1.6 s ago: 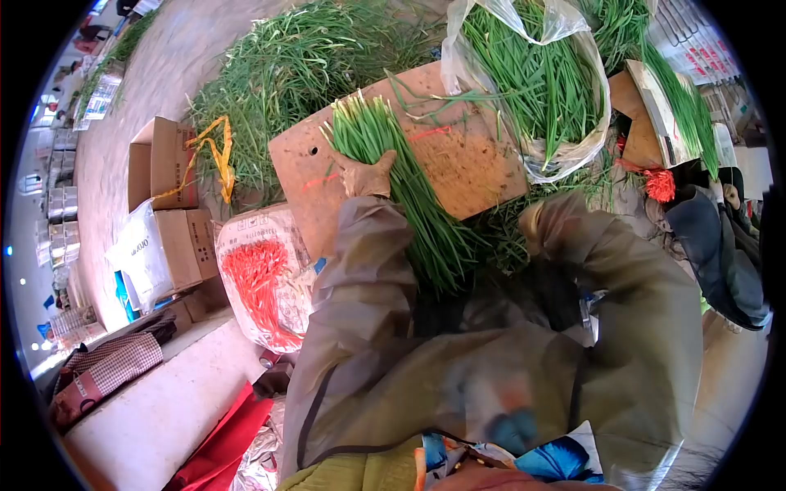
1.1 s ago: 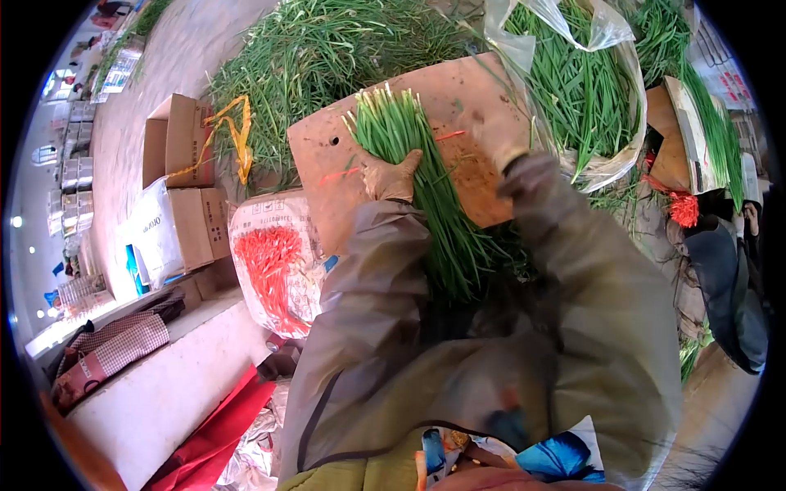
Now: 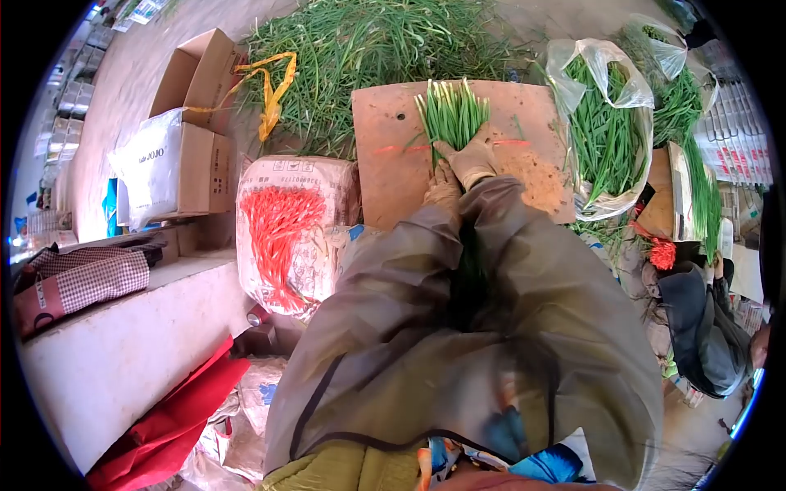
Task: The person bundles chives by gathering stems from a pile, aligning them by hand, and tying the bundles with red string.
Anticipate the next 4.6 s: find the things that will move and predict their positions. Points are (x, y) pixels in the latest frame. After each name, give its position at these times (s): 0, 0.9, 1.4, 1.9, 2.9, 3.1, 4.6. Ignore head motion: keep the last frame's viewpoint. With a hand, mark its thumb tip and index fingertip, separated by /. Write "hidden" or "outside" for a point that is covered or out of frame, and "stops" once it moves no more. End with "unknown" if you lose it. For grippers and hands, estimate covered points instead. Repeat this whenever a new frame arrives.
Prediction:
thick bundle of chives: (459, 160) (456, 169) (459, 170) (475, 174) stops
red string: (504, 142) (402, 139) (453, 111) (500, 140) (487, 131) stops
left hand: (452, 185)/(437, 156) (366, 130)/(361, 133) (469, 128)/(471, 116) (492, 135)/(486, 130) (483, 127)/(486, 119) (485, 119)/(484, 115) (489, 128)/(481, 120)
right hand: (445, 140)/(491, 123) (443, 150)/(493, 125) (444, 152)/(492, 124) (499, 155)/(501, 145) (483, 128)/(482, 125) stops

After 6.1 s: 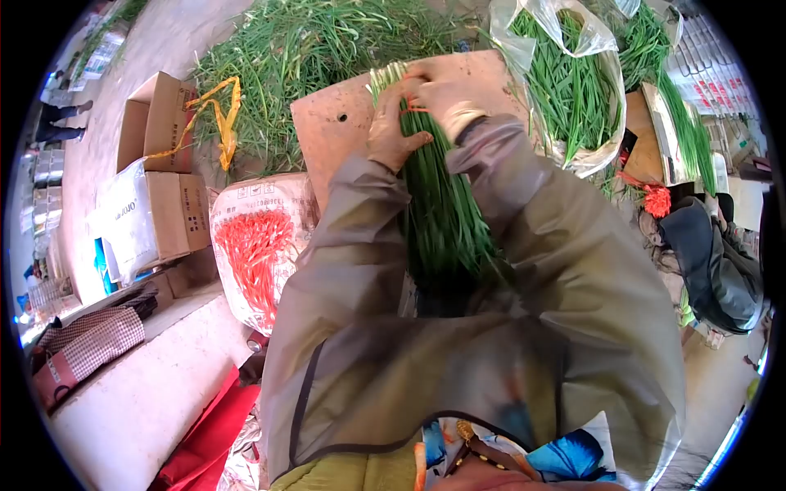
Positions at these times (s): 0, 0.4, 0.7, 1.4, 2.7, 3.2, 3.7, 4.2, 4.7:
thick bundle of chives: (430, 166) (442, 162) (517, 186) (538, 133) (525, 220) (498, 180) (477, 166) (492, 175) (606, 408)
red string: (414, 109) (425, 106) (453, 110) (445, 174) (496, 174) (470, 159) (485, 166) (475, 157) (551, 322)
left hand: (422, 129)/(399, 93) (426, 144)/(409, 128) (494, 161)/(522, 145) (477, 150)/(500, 119) (448, 199)/(438, 141) (469, 182)/(452, 125) (477, 173)/(460, 112) (496, 172)/(471, 133) (503, 346)/(509, 326)
right hand: (415, 87)/(416, 78) (439, 171)/(448, 140) (535, 174)/(516, 124) (480, 116)/(481, 107) (489, 201)/(496, 201) (483, 193)/(491, 185) (498, 179)/(493, 191) (559, 157)/(551, 141) (605, 272)/(555, 282)

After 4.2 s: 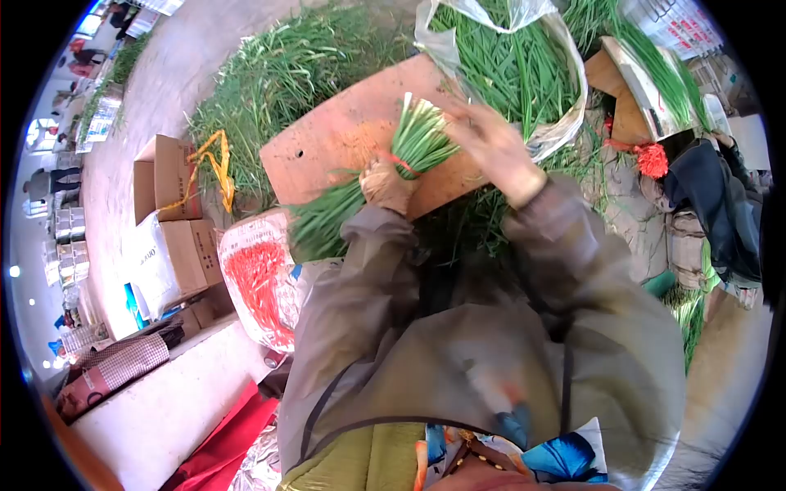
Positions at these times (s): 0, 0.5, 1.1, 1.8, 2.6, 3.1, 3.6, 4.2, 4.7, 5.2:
thick bundle of chives: (375, 180) (445, 405) outside (367, 485) (334, 463) hidden hidden hidden hidden hidden
red string: (400, 163) (438, 310) (374, 436) (374, 462) hidden hidden hidden hidden hidden hidden
red string: hidden hidden hidden hidden hidden hidden (271, 160) (353, 161) stops
left hand: (426, 172)/(392, 142) (404, 336)/(372, 312) (309, 435)/(298, 406) (370, 473)/(365, 464) (274, 272)/(274, 269) (271, 240)/(267, 240) (267, 155)/(264, 154) (439, 136)/(438, 113) (492, 167)/(493, 155) (485, 170)/(487, 156)
right hand: (446, 142)/(443, 128) (483, 249)/(417, 268) (284, 440)/(271, 415) (420, 153)/(418, 144) (450, 275)/(445, 267) (453, 264)/(451, 258) (400, 161)/(402, 154) (533, 125)/(545, 126) (513, 109)/(523, 102) (478, 116)/(483, 117)

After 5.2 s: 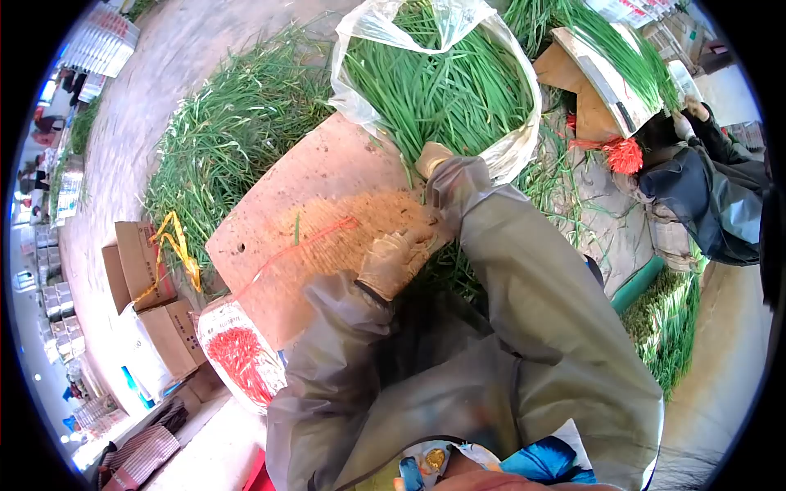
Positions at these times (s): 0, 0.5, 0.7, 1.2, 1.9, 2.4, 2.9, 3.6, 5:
handful of loose chives: (411, 117) (409, 106) (434, 95) (472, 94) (515, 82) (564, 165) (444, 311) (432, 234) (372, 480)
left hand: (429, 253)/(429, 235) (427, 254)/(429, 235) (426, 252)/(425, 235) (424, 246)/(423, 234) (416, 257)/(415, 239) (446, 292)/(442, 250) (462, 333)/(461, 297) (378, 253)/(437, 199) outside/(379, 452)
right hand: (420, 164)/(427, 162) (413, 148)/(417, 148) (460, 136)/(457, 133) (464, 135)/(489, 108) (528, 119)/(523, 124) (576, 250)/(549, 237) (576, 304)/(546, 258) (454, 247)/(441, 206) (408, 448)/(401, 440)

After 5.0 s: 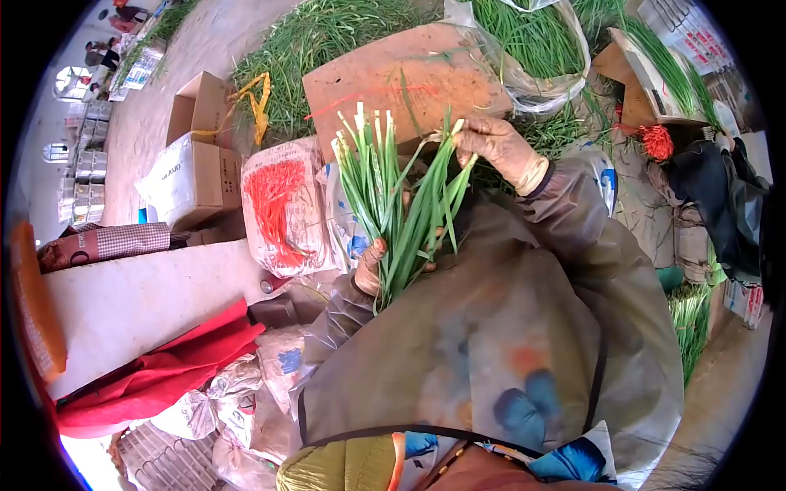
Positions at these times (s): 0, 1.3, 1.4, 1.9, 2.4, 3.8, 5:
handful of loose chives: (395, 209) (383, 203) (373, 209) (360, 207) (370, 196) (407, 188) (410, 188)
left hand: (380, 241)/(411, 199) (383, 247)/(379, 193) (372, 244)/(364, 194) (372, 244)/(371, 192) (383, 250)/(396, 194) (390, 225)/(399, 200) (383, 176)/(383, 157)
right hand: (458, 137)/(452, 138) (454, 137)/(444, 137) (458, 138)/(451, 144) (470, 96)/(465, 95) (540, 38)/(522, 49) (421, 109)/(412, 104) (414, 120)/(405, 114)

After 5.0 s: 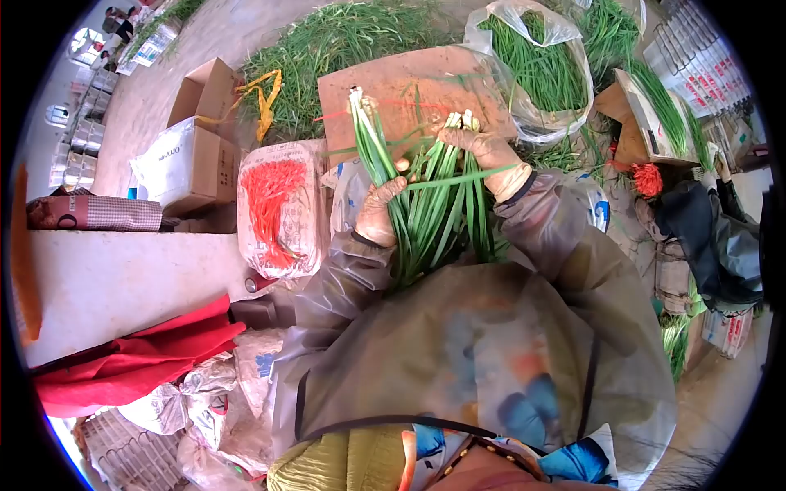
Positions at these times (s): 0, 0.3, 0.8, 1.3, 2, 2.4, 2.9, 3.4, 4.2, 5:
handful of loose chives: (430, 196) (427, 203) (454, 192) (427, 220) (441, 184) (455, 173) (468, 172) (461, 175) (462, 156) (461, 169)
left hand: (404, 182)/(405, 164) (396, 186)/(401, 173) (332, 236)/(329, 221) (352, 222)/(351, 203) (393, 186)/(390, 161) (453, 157)/(443, 143) (447, 164)/(456, 155) (442, 169)/(449, 164) (449, 181)/(444, 147) (437, 162)/(446, 145)
right hand: (444, 132)/(434, 126) (438, 135)/(430, 133) (555, 78)/(553, 73) (473, 123)/(466, 123) (482, 125)/(474, 118) (450, 156)/(442, 136) (474, 103)/(468, 92) (468, 121)/(470, 106) (467, 106)/(464, 93) (465, 117)/(463, 107)

